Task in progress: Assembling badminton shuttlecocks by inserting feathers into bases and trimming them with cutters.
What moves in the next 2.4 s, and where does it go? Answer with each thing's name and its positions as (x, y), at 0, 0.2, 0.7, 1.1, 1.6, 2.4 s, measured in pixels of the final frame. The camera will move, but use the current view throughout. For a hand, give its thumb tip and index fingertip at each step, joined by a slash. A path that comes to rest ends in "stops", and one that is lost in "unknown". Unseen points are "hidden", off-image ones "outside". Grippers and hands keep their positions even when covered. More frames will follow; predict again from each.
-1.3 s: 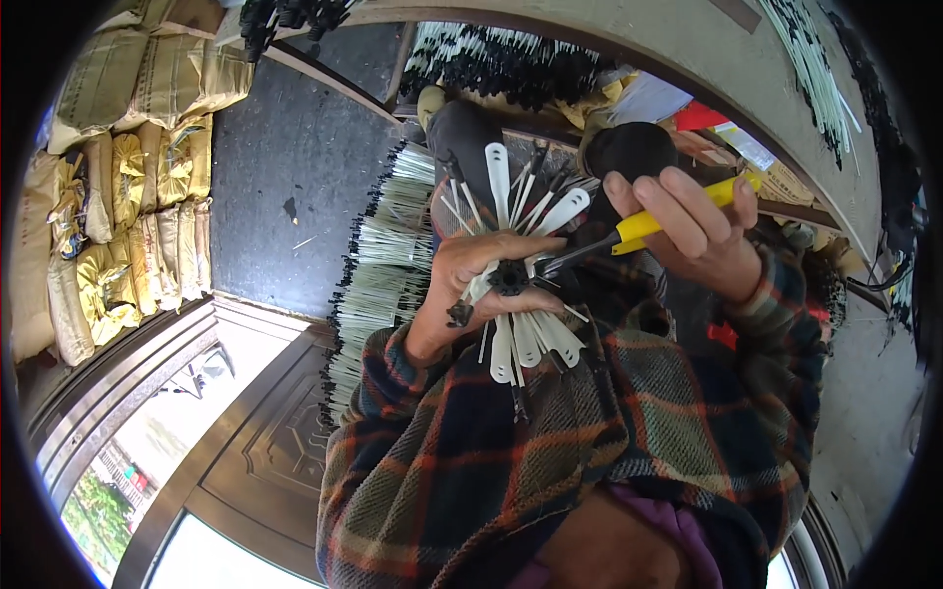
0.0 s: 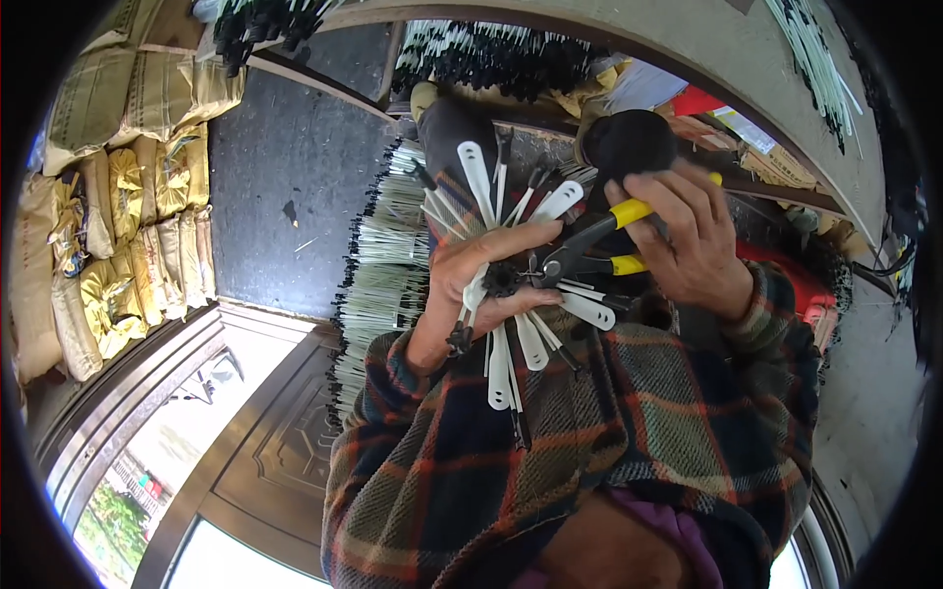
black hub with white ribs: (502, 278) (510, 284) (505, 293) (500, 268) (497, 270) (477, 212)
yellow-handled cutters: (601, 246) (612, 277) (606, 307) (584, 252) (582, 241) (591, 213)
left hand: (555, 301)/(546, 229) (554, 345)/(557, 242) (545, 336)/(558, 257) (554, 301)/(537, 236) (552, 283)/(528, 231) (512, 234)/(492, 178)
right hand: (629, 231)/(631, 206) (655, 326)/(634, 276) (660, 337)/(606, 304) (625, 257)/(607, 224) (597, 264)/(613, 235) (606, 262)/(610, 215)

